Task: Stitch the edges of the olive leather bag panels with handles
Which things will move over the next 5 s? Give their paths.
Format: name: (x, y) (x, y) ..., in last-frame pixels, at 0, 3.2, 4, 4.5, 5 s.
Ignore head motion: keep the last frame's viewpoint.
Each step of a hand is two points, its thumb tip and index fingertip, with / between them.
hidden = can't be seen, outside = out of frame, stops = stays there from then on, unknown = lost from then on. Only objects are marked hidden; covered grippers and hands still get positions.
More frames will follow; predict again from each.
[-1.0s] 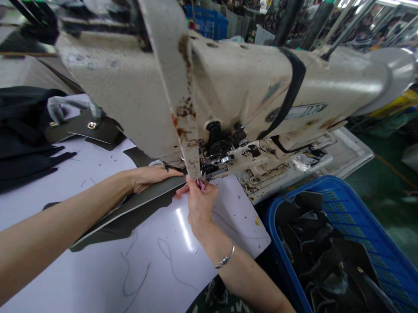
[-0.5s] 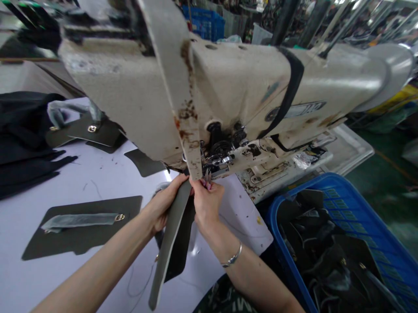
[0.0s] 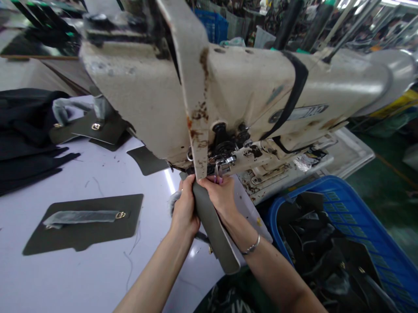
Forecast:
olive leather panel with wrapped handle: (212, 224) (152, 171) stops
olive leather panel with wrapped handle: (85, 223) (169, 257) (158, 175) (159, 163) (159, 159)
pink thread snips: (216, 177) (192, 226) (215, 193) (213, 183) (212, 184)
right hand: (198, 178)/(203, 185) (168, 247)/(180, 249) (192, 196)/(207, 215) (194, 179)/(192, 193) (194, 175)/(194, 192)

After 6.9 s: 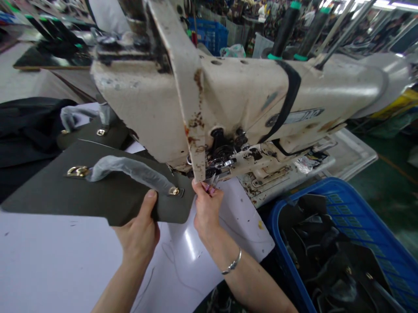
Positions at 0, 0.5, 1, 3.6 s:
olive leather panel with wrapped handle: (104, 183) (111, 233) (140, 220) (175, 210)
pink thread snips: (210, 187) (216, 192) (218, 186) (217, 228)
right hand: (194, 180)/(196, 188) (201, 188)/(210, 204) (202, 183)/(200, 192) (204, 218)/(211, 232)

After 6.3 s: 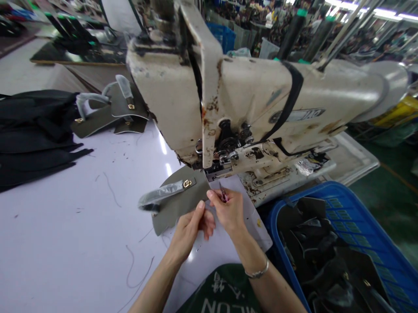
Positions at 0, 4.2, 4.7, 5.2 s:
olive leather panel with wrapped handle: (178, 200) (188, 228) (215, 218) (213, 214)
pink thread snips: (223, 194) (217, 180) (225, 173) (220, 179)
left hand: (206, 206)/(213, 228) (196, 176)/(198, 176) (199, 175)/(202, 178) (203, 189)/(206, 185)
right hand: (209, 191)/(208, 201) (197, 175)/(195, 179) (199, 175)/(203, 177) (199, 188)/(208, 193)

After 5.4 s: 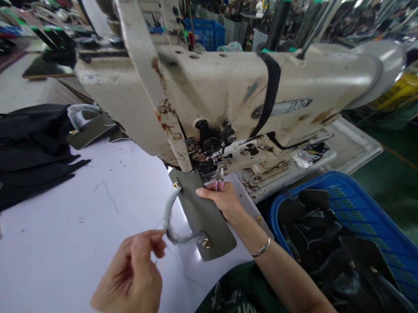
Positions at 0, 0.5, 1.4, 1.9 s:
left hand: (148, 231)/(158, 226) (200, 199)/(202, 201) (197, 195)/(197, 196) (191, 185)/(192, 185)
right hand: (194, 192)/(202, 196) (198, 191)/(200, 197) (203, 189)/(205, 194) (198, 179)/(208, 186)

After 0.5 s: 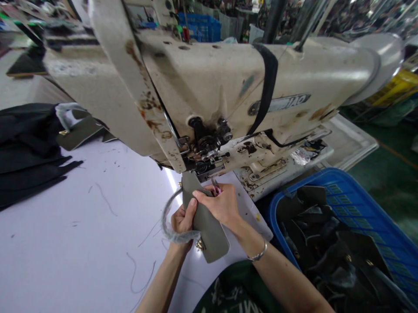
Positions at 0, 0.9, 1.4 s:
pink thread snips: (216, 188) (222, 180) (218, 173)
left hand: (197, 199)/(200, 200) (194, 195)/(195, 196) (188, 185)/(189, 185)
right hand: (195, 191)/(197, 198) (200, 189)/(203, 194) (194, 179)/(205, 186)

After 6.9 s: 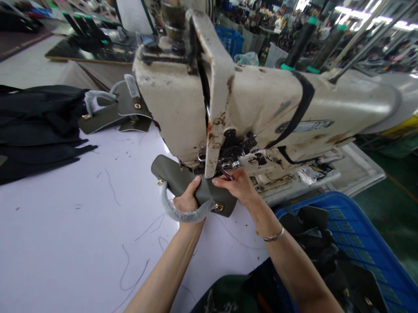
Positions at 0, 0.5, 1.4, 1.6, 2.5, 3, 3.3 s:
olive leather panel with wrapped handle: (194, 187) (192, 184) (193, 189) (194, 188) (190, 186) (186, 190) (185, 190)
pink thread snips: (227, 175) (226, 175) (223, 179) (225, 183) (224, 196) stops
left hand: (197, 177)/(192, 181) (198, 174)/(195, 176) (195, 173)/(196, 168) (195, 172)/(197, 167) unknown
right hand: (212, 181)/(214, 186) (210, 180)/(214, 185) (204, 184)/(210, 188) (204, 189)/(216, 191) (197, 207)/(200, 203) (201, 201)/(202, 199) (202, 199)/(202, 208)

